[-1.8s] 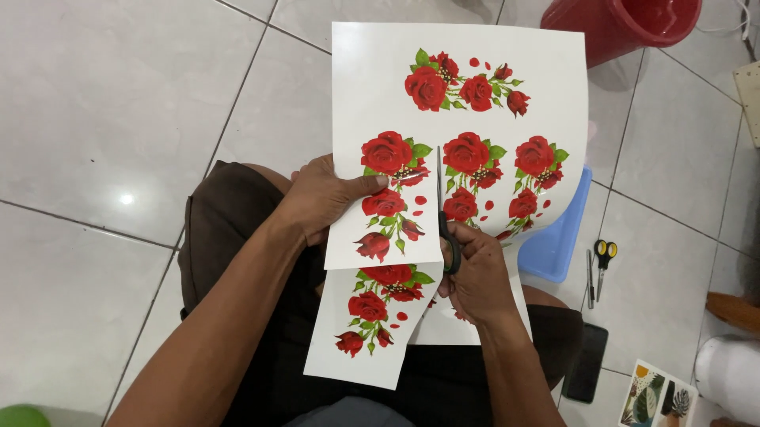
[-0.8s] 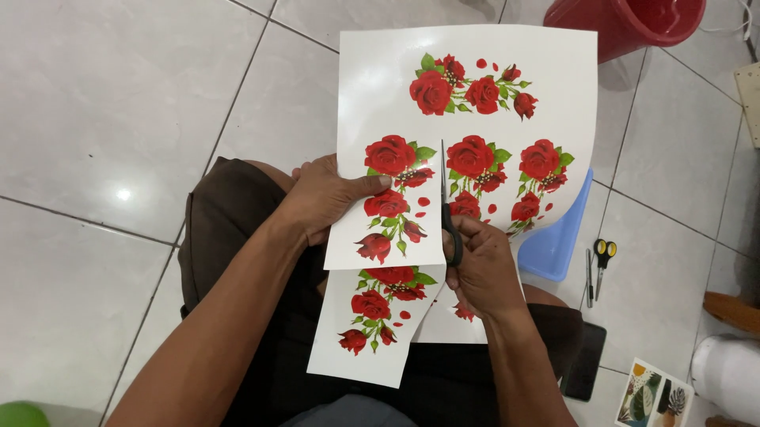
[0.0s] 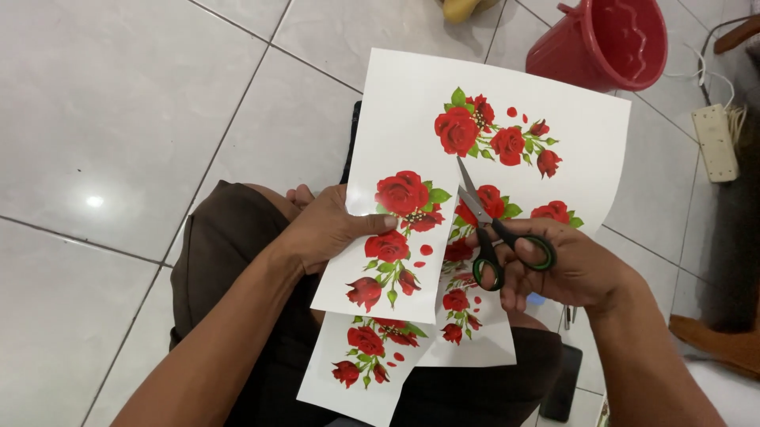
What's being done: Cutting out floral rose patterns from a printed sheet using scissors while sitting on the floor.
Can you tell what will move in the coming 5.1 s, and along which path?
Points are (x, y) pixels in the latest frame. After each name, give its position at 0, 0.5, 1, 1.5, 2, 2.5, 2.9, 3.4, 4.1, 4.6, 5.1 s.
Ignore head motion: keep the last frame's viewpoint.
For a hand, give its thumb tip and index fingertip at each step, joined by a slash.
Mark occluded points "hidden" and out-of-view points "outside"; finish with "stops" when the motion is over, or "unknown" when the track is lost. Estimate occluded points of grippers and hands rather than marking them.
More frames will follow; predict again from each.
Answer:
black scissors with green-lined handles: (486, 221) (480, 223) (455, 223) (459, 227) (483, 227) (498, 216) (490, 210) (494, 212) (494, 204) (489, 201) (474, 196)
large rose-printed sheet: (477, 184) (469, 183) (470, 187) (473, 186) (474, 188) (471, 187) (461, 185) (465, 184) (469, 186) (468, 188) (462, 183)
left hand: (391, 224)/(386, 212) (391, 227)/(383, 218) (386, 225)/(383, 215) (385, 226)/(384, 215) (386, 237)/(386, 222) (386, 239)/(386, 224) (386, 242)/(383, 229) (385, 243)/(383, 228) (385, 248)/(386, 225) (386, 251)/(391, 230) (384, 252)/(392, 230)
right hand: (521, 242)/(484, 237) (500, 233)/(482, 245) (451, 238)/(438, 244) (452, 244)/(444, 244) (531, 246)/(503, 251) (538, 224)/(509, 239) (535, 221)/(522, 237) (538, 223)/(517, 238) (530, 221)/(521, 228) (521, 224)/(509, 223) (505, 220)/(496, 221)

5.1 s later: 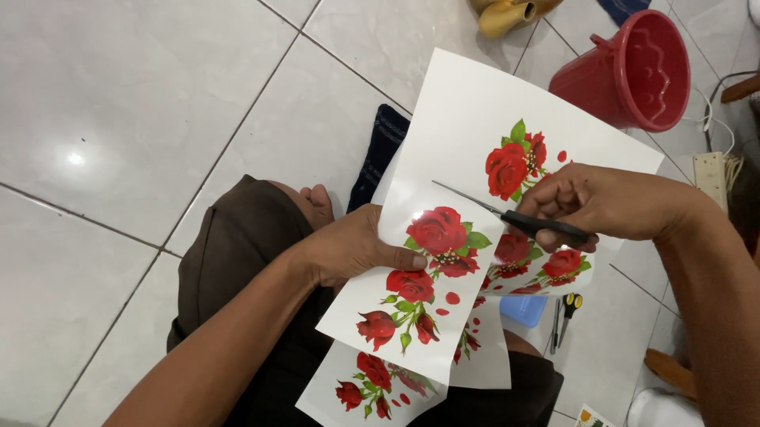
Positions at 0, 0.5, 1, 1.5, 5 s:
black scissors with green-lined handles: (511, 218) (500, 207) (478, 197) (447, 188) outside
large rose-printed sheet: (506, 204) (498, 197) (495, 214) (485, 214) (464, 292)
rose pattern cutout: hidden hidden hidden (407, 277) (435, 260)
left hand: (420, 263)/(422, 239) (420, 261)/(418, 240) (419, 260)/(418, 240) (414, 261)/(417, 242) (429, 249)/(429, 223)
right hand: (541, 247)/(528, 246) (535, 238)/(518, 236) (512, 225)/(488, 220) (482, 211)/(463, 205) outside

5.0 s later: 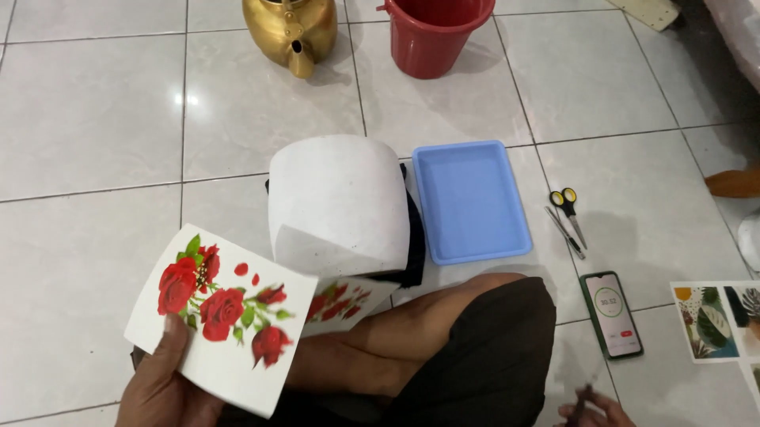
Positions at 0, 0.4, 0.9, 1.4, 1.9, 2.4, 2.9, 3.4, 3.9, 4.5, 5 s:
black scissors with green-lined handles: (583, 397) (397, 335) (340, 377) (319, 354) (315, 335) (360, 330) (375, 321) (378, 300) (409, 299) (406, 292) (358, 326)
rose pattern cutout: (221, 313) (229, 328) (225, 332) (225, 335) (227, 340) (228, 341) (276, 335) (303, 362) (303, 294) (298, 291) (265, 264)
left hand: (174, 322)/(204, 288) (200, 347)/(205, 326) (196, 346)/(202, 322) (198, 349)/(206, 331) (202, 352)/(207, 333) (203, 354)/(206, 331) (246, 353)/(255, 332) (274, 353)/(301, 334) (266, 309)/(268, 289) (285, 305)/(302, 299) (255, 282)/(275, 268)
right hand: (586, 416)/(580, 396) (385, 366)/(378, 335) (352, 403)/(326, 396) (335, 385)/(297, 378) (325, 367)/(292, 360) (339, 362)/(336, 338) (345, 361)/(354, 327) (358, 329)/(364, 297) (368, 322)/(389, 297) (369, 310)/(388, 289) (334, 372)/(344, 333)

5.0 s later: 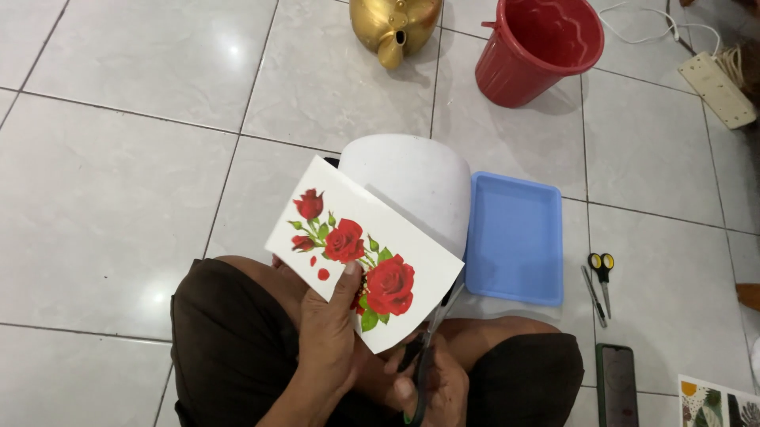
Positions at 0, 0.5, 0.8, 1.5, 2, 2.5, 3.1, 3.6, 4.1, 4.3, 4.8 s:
rose pattern cutout: (359, 254) (363, 251) (365, 249) (367, 252) (361, 250) (360, 248) (370, 244) (373, 253) (375, 263) (382, 275) (380, 289)
left hand: (349, 270)/(363, 260) (356, 270)/(368, 260) (358, 267)/(370, 255) (365, 271)/(376, 264) (360, 269)/(372, 266) (366, 270)/(369, 260) (382, 272)/(382, 262) (380, 277)/(381, 270) (377, 276)/(377, 279) (385, 289)/(387, 283) (377, 278)/(379, 292)
right hand: (400, 380)/(404, 341) (402, 380)/(406, 344) (401, 379)/(404, 342) (398, 365)/(406, 327) (397, 367)/(405, 339) (399, 368)/(407, 346) (412, 370)/(414, 350) (416, 382)/(418, 362) (418, 385)/(417, 362) (426, 377)/(442, 305) (416, 381)/(443, 299)

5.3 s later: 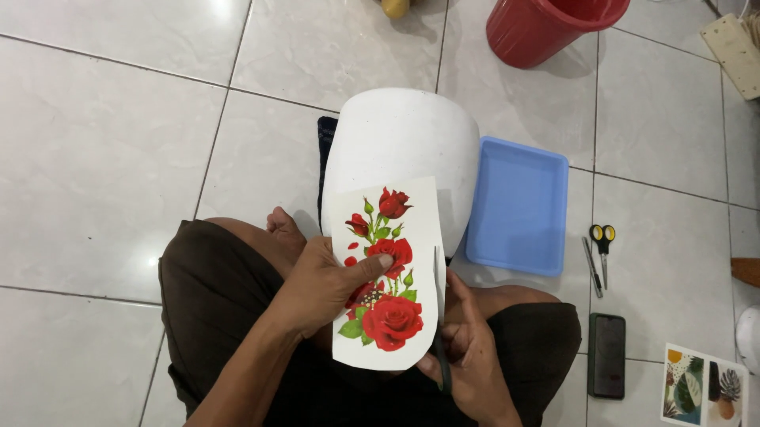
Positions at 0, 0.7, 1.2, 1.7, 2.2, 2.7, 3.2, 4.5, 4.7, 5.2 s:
black scissors with green-lined handles: (439, 336) (429, 335) (441, 335) (450, 334) (451, 316) (449, 311) (448, 306) (445, 345) (465, 314) (520, 308)
rose pattern cutout: (385, 273) (377, 274) (384, 281) (394, 297) (399, 310) (393, 324) (387, 334) (326, 348) (336, 363) (423, 278)
left hand: (385, 261)/(386, 269) (377, 261)/(379, 269) (386, 266)/(386, 273) (393, 267)/(396, 282) (400, 280)/(404, 290) (397, 275)/(399, 289) (399, 286)/(388, 311) (371, 315)/(358, 322) (378, 336)/(358, 343) (328, 286)/(379, 300)
right hand: (416, 357)/(450, 272) (415, 358)/(434, 289) (415, 357)/(419, 334) (420, 352)/(418, 320) (428, 337)/(425, 318) (432, 346)/(432, 327) (435, 345)/(433, 330) (443, 385)/(444, 369) (446, 361)/(444, 329) (483, 320)/(493, 312)

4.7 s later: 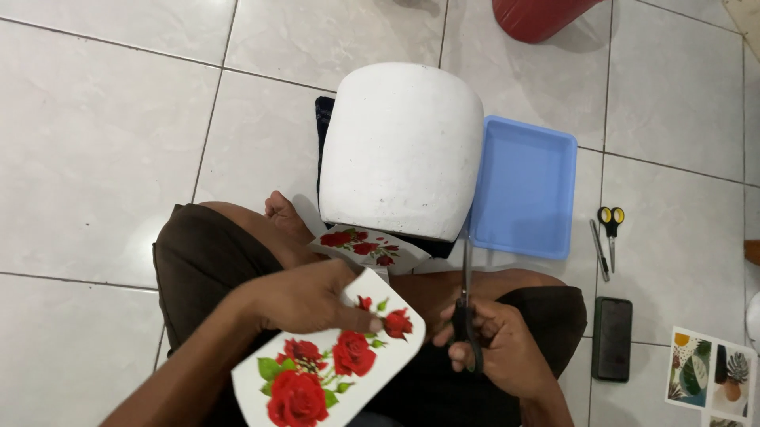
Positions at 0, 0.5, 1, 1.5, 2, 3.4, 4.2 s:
black scissors with green-lined handles: (465, 304) (522, 297) (469, 305) (466, 309) (465, 305) (455, 316) (448, 335)
rose pattern cutout: (332, 356) (422, 268) (385, 246) (384, 248) (380, 247) (380, 255) (374, 266)
left hand: (375, 328)/(355, 335) (323, 277)/(376, 290) (389, 279)/(392, 260) (401, 278)/(394, 262) (396, 280)/(390, 256) (391, 279)/(393, 261) (379, 281)/(382, 271)
right hand: (446, 351)/(444, 318) (484, 310)/(494, 301) (448, 336)/(453, 338) (446, 338)/(437, 320) (441, 341)/(441, 322) (443, 362)/(438, 342) (437, 382)/(443, 362)

